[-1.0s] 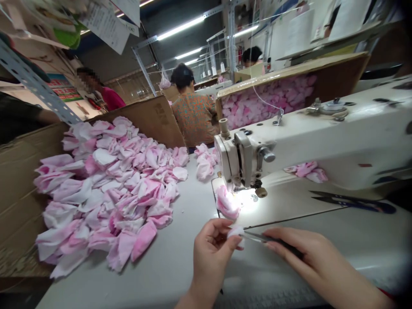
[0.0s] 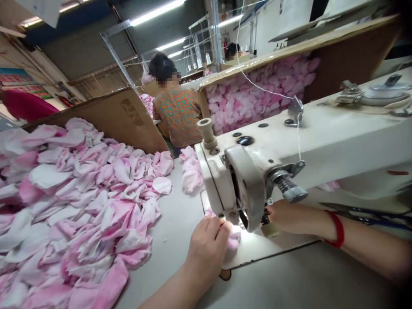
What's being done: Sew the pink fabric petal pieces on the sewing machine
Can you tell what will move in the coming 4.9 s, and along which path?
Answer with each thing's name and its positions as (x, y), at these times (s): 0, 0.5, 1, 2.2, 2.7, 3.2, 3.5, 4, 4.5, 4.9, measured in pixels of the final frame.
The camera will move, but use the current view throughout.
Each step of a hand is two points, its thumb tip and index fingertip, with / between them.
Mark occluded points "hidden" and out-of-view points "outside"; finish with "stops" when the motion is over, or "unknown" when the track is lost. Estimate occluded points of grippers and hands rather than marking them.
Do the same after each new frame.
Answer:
large pink fabric piece: (220, 228) (230, 239) (232, 240) (213, 217) (213, 216) (215, 217) (215, 217) (213, 216) (213, 213) (215, 217)
left hand: (226, 231)/(232, 227) (225, 232)/(237, 231) (232, 232)/(238, 229) (228, 237)/(236, 234) (229, 234)/(237, 228) (231, 234)/(236, 227) (232, 230)/(237, 228) (231, 231)/(238, 229) (227, 232)/(233, 227) (221, 238)/(227, 238)

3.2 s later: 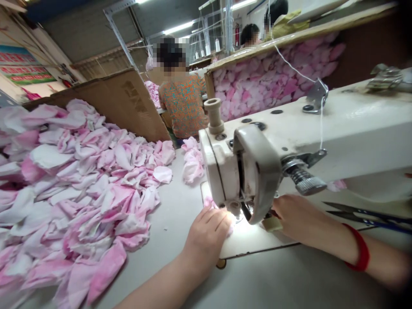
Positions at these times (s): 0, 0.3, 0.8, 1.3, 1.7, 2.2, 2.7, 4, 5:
metal tweezers: hidden hidden hidden hidden hidden (248, 260) (242, 283) hidden (247, 232)
large pink fabric piece: (213, 208) (214, 208) (212, 207) (212, 204) (214, 208) (222, 223) (216, 213) (235, 229) (227, 227)
left hand: (229, 225)/(234, 219) (230, 222)/(235, 220) (229, 222)/(235, 221) (225, 223)/(231, 219) (218, 228)/(224, 229) (222, 236)/(224, 240) (231, 233)/(230, 231) (226, 226)/(234, 224) (225, 221)/(232, 225)
right hand: (262, 209)/(268, 221) (260, 210)/(269, 223) (261, 209)/(269, 222) (262, 205)/(269, 220) (260, 212)/(264, 216) (253, 245)/(233, 236) (248, 269)/(231, 249) (261, 213)/(267, 222) (255, 230)/(260, 238)

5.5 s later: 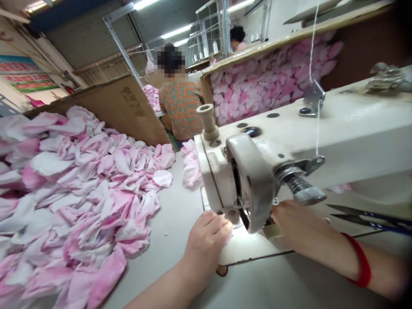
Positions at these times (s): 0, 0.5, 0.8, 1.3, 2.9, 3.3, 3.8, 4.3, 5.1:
metal tweezers: hidden hidden hidden hidden hidden (315, 192) (360, 216) outside outside
large pink fabric piece: (227, 233) (214, 211) (217, 212) (215, 214) (220, 227) stops
small pink fabric petal: hidden hidden hidden hidden hidden hidden (346, 230) (301, 306) outside
bunch of small pink petals: (341, 188) (341, 188) (341, 188) (341, 188) (353, 186) (293, 201) (302, 210) stops
left hand: (227, 229)/(234, 230) (228, 227)/(232, 228) (230, 227)/(233, 224) (231, 229)/(236, 224) (261, 287)/(289, 286) (267, 290)/(290, 291) (263, 283)/(287, 285) outside/(304, 293) outside/(239, 294)
right hand: (261, 213)/(266, 221) (257, 215)/(265, 224) (260, 214)/(267, 223) (259, 211)/(262, 215) (281, 179)/(284, 175) (337, 195)/(335, 195) (360, 224)/(345, 211) outside outside

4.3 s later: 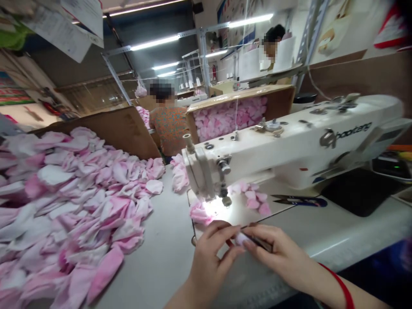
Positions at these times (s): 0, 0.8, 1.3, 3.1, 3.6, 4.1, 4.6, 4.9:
metal tweezers: (257, 241) (230, 250) (238, 247) hidden hidden (220, 216) hidden hidden
large pink fabric piece: (200, 215) (200, 215) (200, 215) (209, 220) (199, 207) (203, 214) (207, 218) (207, 218)
small pink fabric petal: (241, 239) (212, 251) (212, 246) (211, 220) hidden hidden hidden hidden
left hand: (239, 247)/(241, 230) (211, 250)/(210, 243) (210, 243)/(208, 234) (207, 215)/(212, 219) (206, 212)/(210, 216) (203, 213)/(204, 218) (205, 214)/(210, 217) (208, 215)/(210, 219)
right hand: (248, 245)/(239, 247) (219, 255)/(220, 259) (239, 247)/(235, 249) (229, 204)/(235, 213) unknown

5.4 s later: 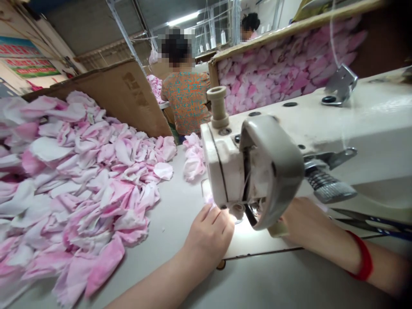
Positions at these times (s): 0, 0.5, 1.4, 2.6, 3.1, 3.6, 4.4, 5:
metal tweezers: hidden (239, 226) (240, 275) hidden (242, 279) (254, 268) (249, 241) hidden
large pink fabric piece: (213, 205) (224, 217) (226, 233) (222, 216) (227, 229) (222, 212) (232, 227) (220, 208)
left hand: (227, 223)/(233, 222) (221, 222)/(224, 219) (225, 228)/(231, 227) (217, 209)/(219, 213) (233, 234)/(236, 233) (234, 227)/(236, 227) (229, 228)/(235, 227) (222, 223)/(230, 221)
right hand: (264, 209)/(269, 223) (255, 224)/(256, 231) (243, 246)/(229, 230) unknown

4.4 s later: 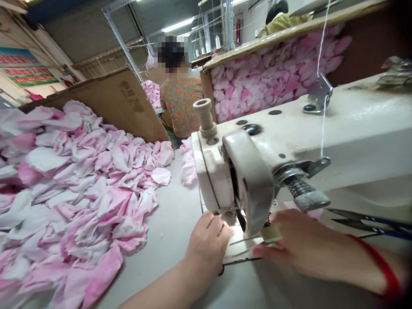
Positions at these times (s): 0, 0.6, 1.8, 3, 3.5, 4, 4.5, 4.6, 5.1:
large pink fabric piece: (230, 232) (218, 212) (223, 218) (215, 211) (211, 208) (210, 209) (209, 208) stops
left hand: (227, 233)/(233, 231) (220, 227)/(228, 225) (224, 226)/(230, 231) (226, 230)/(233, 226) (224, 229)/(231, 225) (227, 232)/(233, 226) (226, 230)/(233, 224) stops
right hand: (258, 237)/(271, 245) (259, 214)/(269, 226) (258, 212)/(264, 217) (260, 218)/(265, 225) (260, 217)/(268, 227) (260, 218)/(266, 224) (262, 212)/(269, 226) (262, 211)/(269, 225) (266, 206)/(277, 217)

